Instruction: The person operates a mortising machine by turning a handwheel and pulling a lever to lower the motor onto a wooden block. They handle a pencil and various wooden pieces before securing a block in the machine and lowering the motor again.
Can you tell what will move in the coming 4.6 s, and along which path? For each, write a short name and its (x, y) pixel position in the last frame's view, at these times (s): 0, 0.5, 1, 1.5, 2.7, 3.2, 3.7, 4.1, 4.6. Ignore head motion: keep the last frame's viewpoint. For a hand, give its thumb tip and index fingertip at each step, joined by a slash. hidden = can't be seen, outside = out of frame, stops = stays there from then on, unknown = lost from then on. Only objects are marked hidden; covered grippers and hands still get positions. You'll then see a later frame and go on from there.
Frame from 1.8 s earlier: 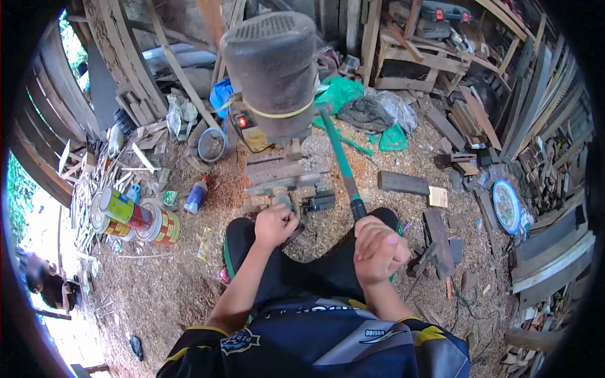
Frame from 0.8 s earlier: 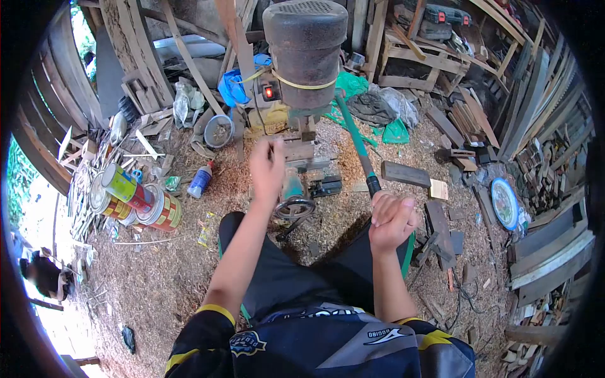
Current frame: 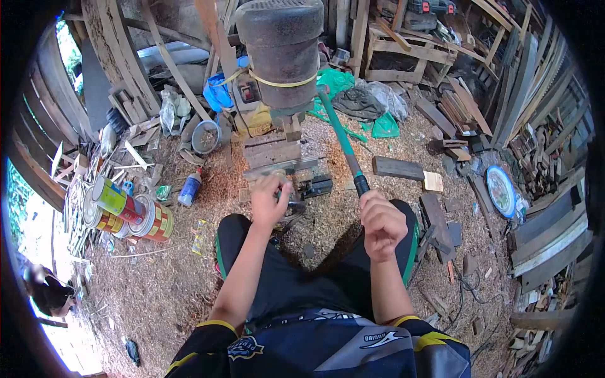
green lever with black grip: (345, 144) (344, 113) (343, 104) (354, 112) (342, 150) (348, 146) (349, 155) stops
mortising machine motor head: (282, 55) (285, 34) (282, 32) (290, 36) (296, 60) (293, 70) (293, 82) stops
metal handwheel: (291, 205) (294, 197) (293, 197) (302, 199) (295, 198) (296, 202) (290, 205) (292, 203) (302, 203)
left hand: (286, 182)/(280, 187) (301, 197)/(292, 198) (301, 200)/(292, 200) (310, 197)/(299, 199) (305, 194)/(293, 200) (303, 194)/(293, 200) (266, 195)/(273, 206) (269, 185)/(278, 201) (285, 176)/(286, 193)
right hand: (395, 240)/(372, 231) (400, 192)/(383, 212) (401, 167)/(384, 195) (405, 170)/(395, 191) (342, 191)/(350, 200) (353, 188)/(356, 202) (308, 194)/(309, 197) (298, 189)/(298, 199) (321, 194)/(309, 200)

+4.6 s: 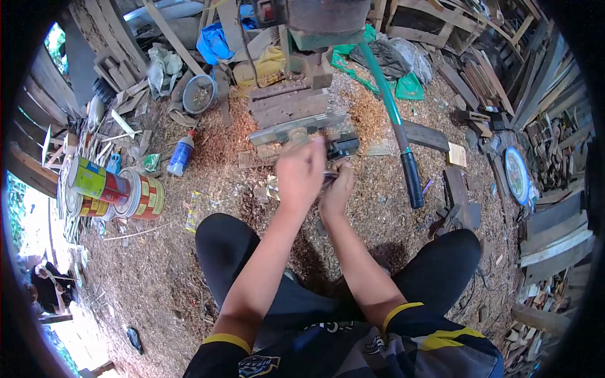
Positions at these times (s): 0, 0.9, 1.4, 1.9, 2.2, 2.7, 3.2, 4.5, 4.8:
metal handwheel: (326, 177) (312, 183) (314, 178) (315, 177) (308, 175) (312, 174) (304, 171) stops
slotted wooden block: (287, 104) (287, 104) (287, 104) (287, 104) (287, 104) (287, 104) (287, 104) (285, 77) (286, 80)
left hand: (305, 139)/(305, 162) (277, 182)/(290, 150) (281, 181)/(283, 148) (285, 181)/(285, 148) (276, 174)/(277, 144) (276, 177)/(283, 139) (262, 186)/(280, 131) (248, 80)/(235, 63) (250, 80)/(236, 62)
right hand: (346, 163)/(331, 170) (344, 175)/(329, 174) (339, 171)/(331, 166) (339, 171)/(330, 166) (332, 156)/(322, 165) (338, 160)/(326, 166) (347, 160)/(332, 165) (334, 55)/(332, 56) (337, 57)/(331, 56)

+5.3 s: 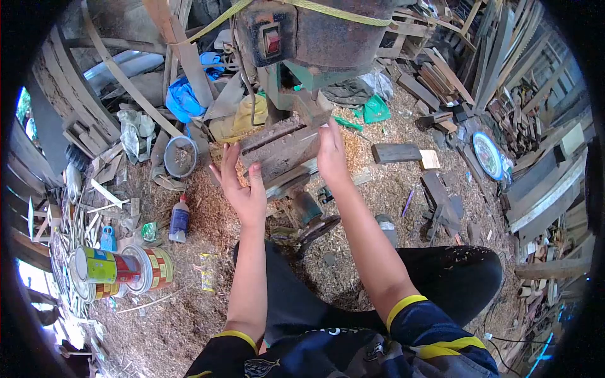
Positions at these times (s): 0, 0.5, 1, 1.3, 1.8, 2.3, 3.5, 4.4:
left hand: (257, 161)/(238, 145) (258, 160)/(238, 145) (258, 160)/(239, 145) (257, 160)/(238, 144) (258, 163)/(237, 145) (242, 201)/(228, 184) (250, 173)/(236, 154) (251, 174)/(237, 159)
right hand: (323, 127)/(322, 118) (321, 126)/(322, 116) (323, 125)/(323, 112) (320, 125)/(321, 115) (323, 126)/(324, 117) (342, 155)/(329, 153) (368, 183)/(366, 172) (343, 220)/(340, 206)

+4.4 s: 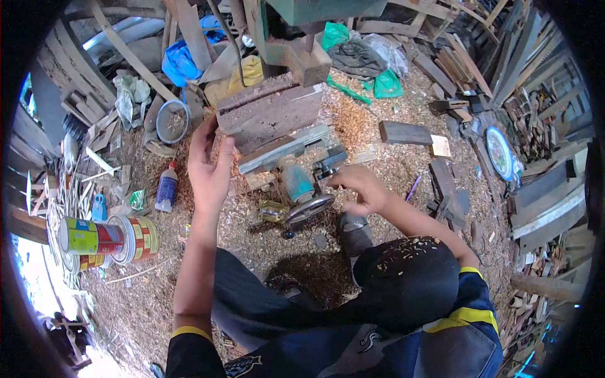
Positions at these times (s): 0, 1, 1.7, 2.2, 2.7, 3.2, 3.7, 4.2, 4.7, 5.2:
left hand: (231, 139)/(217, 122) (286, 234)/(283, 214) (286, 232)/(283, 213) (288, 228)/(285, 213) stops
right hand: (337, 202)/(335, 185) (323, 199)/(325, 197) (334, 169)/(333, 176) (334, 166)/(329, 179) (328, 170)/(329, 179) (325, 171)/(328, 179) (327, 170)/(329, 181) (322, 205)/(324, 194) (324, 207)/(325, 194) (320, 209)/(317, 193)

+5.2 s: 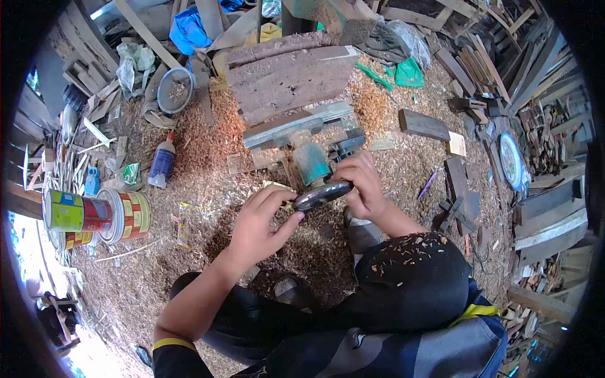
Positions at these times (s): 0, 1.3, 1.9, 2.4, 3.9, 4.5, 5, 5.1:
left hand: (298, 215)/(292, 199) (248, 133)/(221, 99) (256, 108)/(222, 85) (258, 107)/(224, 83) (276, 107)/(265, 46) (407, 231)/(411, 212) (459, 241)/(452, 241) (462, 240)/(456, 239)
right hand: (338, 197)/(336, 178) (345, 93)/(354, 59) (326, 87)/(338, 56) (326, 87)/(338, 55) (457, 152)/(457, 140) (452, 229)/(452, 227) (463, 238)/(471, 236) (463, 234)/(475, 230)

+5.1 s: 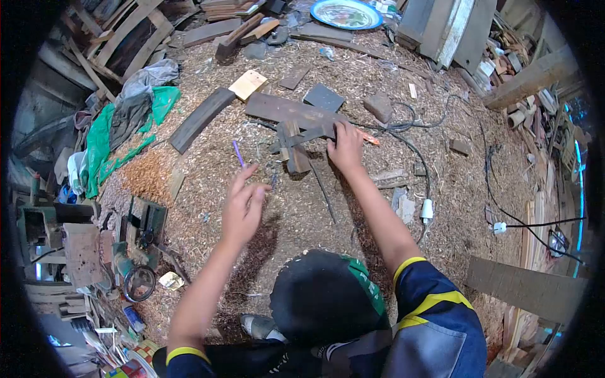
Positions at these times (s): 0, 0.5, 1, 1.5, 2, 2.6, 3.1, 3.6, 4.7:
dark rectangular wooden block: (201, 119) (201, 119) (201, 119) (201, 119) (201, 117) (190, 171) (112, 258) (72, 287) (59, 287)
left hand: (262, 190)/(268, 190) (232, 186)/(243, 186) (195, 212)/(206, 210) (190, 224)/(200, 221) (164, 224)/(176, 219) (142, 297)/(141, 298) (93, 316)/(79, 302) (72, 316)/(65, 300) (76, 327)/(71, 303)
right hand: (331, 142)/(338, 124) (329, 130)/(331, 108) (282, 111)/(287, 99) (204, 140)/(206, 147) (179, 135)/(192, 138) (188, 182)/(196, 178) (133, 297)/(126, 267) (92, 314)/(64, 297) (73, 305)/(50, 293)

